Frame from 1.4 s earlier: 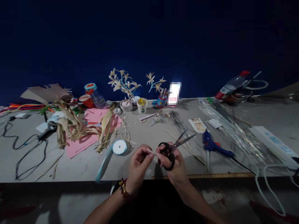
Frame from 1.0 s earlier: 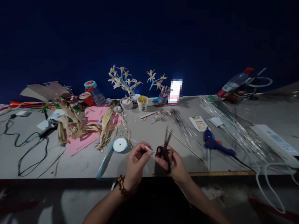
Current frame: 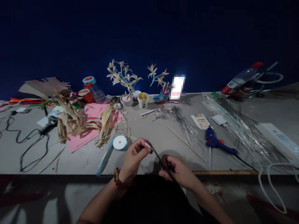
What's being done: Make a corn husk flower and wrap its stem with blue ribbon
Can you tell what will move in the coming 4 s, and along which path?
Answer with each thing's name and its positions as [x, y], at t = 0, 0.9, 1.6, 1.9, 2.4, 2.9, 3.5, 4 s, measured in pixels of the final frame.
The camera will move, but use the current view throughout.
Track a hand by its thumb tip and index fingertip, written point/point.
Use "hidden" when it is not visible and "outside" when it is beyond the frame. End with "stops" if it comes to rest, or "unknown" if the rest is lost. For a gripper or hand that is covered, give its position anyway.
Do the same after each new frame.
black-handled scissors: [161, 161] [160, 160] [164, 148] [162, 145] [157, 144] stops
small corn husk piece: [149, 147] [149, 147] [149, 148] [148, 149] [151, 151] [150, 152] [152, 157] [154, 160]
left hand: [152, 147]/[149, 150] [152, 148]/[149, 150] [152, 147]/[149, 149] [151, 149]/[148, 151] [151, 151]/[149, 151] [145, 152]/[148, 153] [150, 156]/[150, 157] [150, 157]/[151, 161]
right hand: [157, 172]/[166, 171] [155, 173]/[167, 171] [164, 154]/[169, 152] [167, 151]/[167, 149] [154, 152]/[153, 154] [154, 153]/[153, 153] [154, 155]/[153, 159] [157, 158]/[156, 162]

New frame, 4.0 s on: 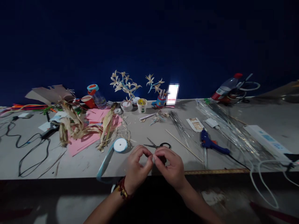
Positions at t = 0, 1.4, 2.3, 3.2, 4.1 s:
small corn husk piece: [153, 157] [160, 146] [158, 146] [156, 145] [164, 142]
left hand: [150, 155]/[151, 158] [148, 145]/[152, 146] [151, 147]/[154, 151] [153, 147]/[155, 151] [150, 145]/[154, 148]
right hand: [156, 155]/[155, 159] [163, 146]/[162, 146] [163, 143]/[160, 144] [160, 145]/[158, 144] [166, 141]/[164, 143]

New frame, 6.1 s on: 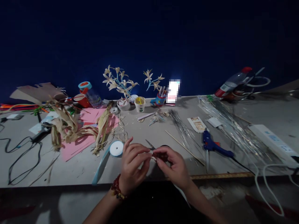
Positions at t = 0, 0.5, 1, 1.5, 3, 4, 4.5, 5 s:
small corn husk piece: [154, 157] [152, 155] [157, 156] [159, 158] [167, 147] [151, 151] [144, 127] [142, 123]
left hand: [147, 156]/[153, 157] [149, 157]/[154, 158] [143, 156]/[147, 152] [143, 153]/[148, 154] [149, 156]/[153, 159] [147, 150]/[153, 150] [134, 145]/[138, 141] [135, 145]/[139, 142]
right hand: [156, 158]/[154, 155] [156, 158]/[153, 159] [160, 156]/[159, 158] [162, 157]/[159, 159] [168, 150]/[164, 150] [151, 151]/[153, 158] [143, 128]/[143, 129] [143, 123]/[143, 122]

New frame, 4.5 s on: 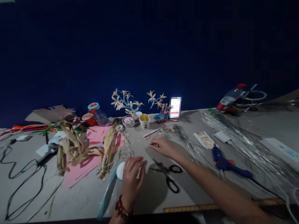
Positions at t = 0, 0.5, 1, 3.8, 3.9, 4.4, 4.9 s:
small corn husk piece: [151, 146] [148, 141] stops
left hand: [142, 166]/[146, 162] [143, 166]/[148, 163] [144, 167]/[148, 164] [140, 183]/[143, 183] [145, 185]/[148, 184] [152, 183]/[155, 182] [152, 182]/[155, 182]
right hand: [150, 146]/[150, 147] [149, 140]/[149, 140] [148, 140]/[148, 138] unknown

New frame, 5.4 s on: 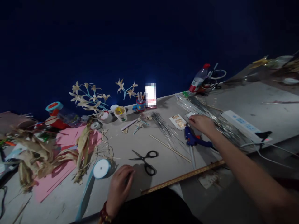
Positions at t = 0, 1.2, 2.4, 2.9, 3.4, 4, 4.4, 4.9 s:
few thin metal wires: hidden [164, 121] [168, 132] [137, 167] [133, 165] [131, 167] stops
left hand: [132, 173]/[135, 172] [128, 171]/[130, 170] [132, 171]/[134, 167] [137, 164]/[138, 169] [132, 163]/[133, 167] stops
right hand: [191, 120]/[191, 122] [162, 121]/[163, 119] [166, 138]/[169, 139] [163, 135]/[163, 137] [166, 129]/[166, 130] [166, 128]/[167, 129] [160, 128]/[161, 124] [163, 127]/[165, 129]

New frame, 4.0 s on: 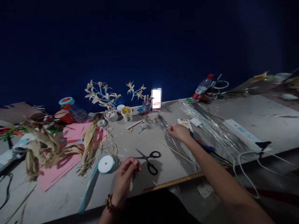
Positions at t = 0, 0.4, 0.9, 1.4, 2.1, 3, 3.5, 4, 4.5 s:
few thin metal wires: [137, 164] [137, 164] [137, 164] [134, 162] [136, 161] [139, 165] [141, 164] [151, 166] [143, 160]
left hand: [137, 160]/[137, 165] [137, 161]/[138, 166] [137, 161]/[138, 166] [134, 159]/[135, 163] [134, 159]/[135, 156] [138, 162]/[140, 164] [140, 162]/[141, 163] [148, 168]/[154, 166] [136, 165]/[143, 163]
right hand: [169, 131]/[170, 132] [164, 131]/[164, 127] [167, 130]/[168, 132] [150, 147]/[151, 151] [166, 147]/[167, 150] [171, 139]/[171, 139] [176, 132]/[178, 133] [161, 168]/[161, 168] [161, 132]/[162, 128]

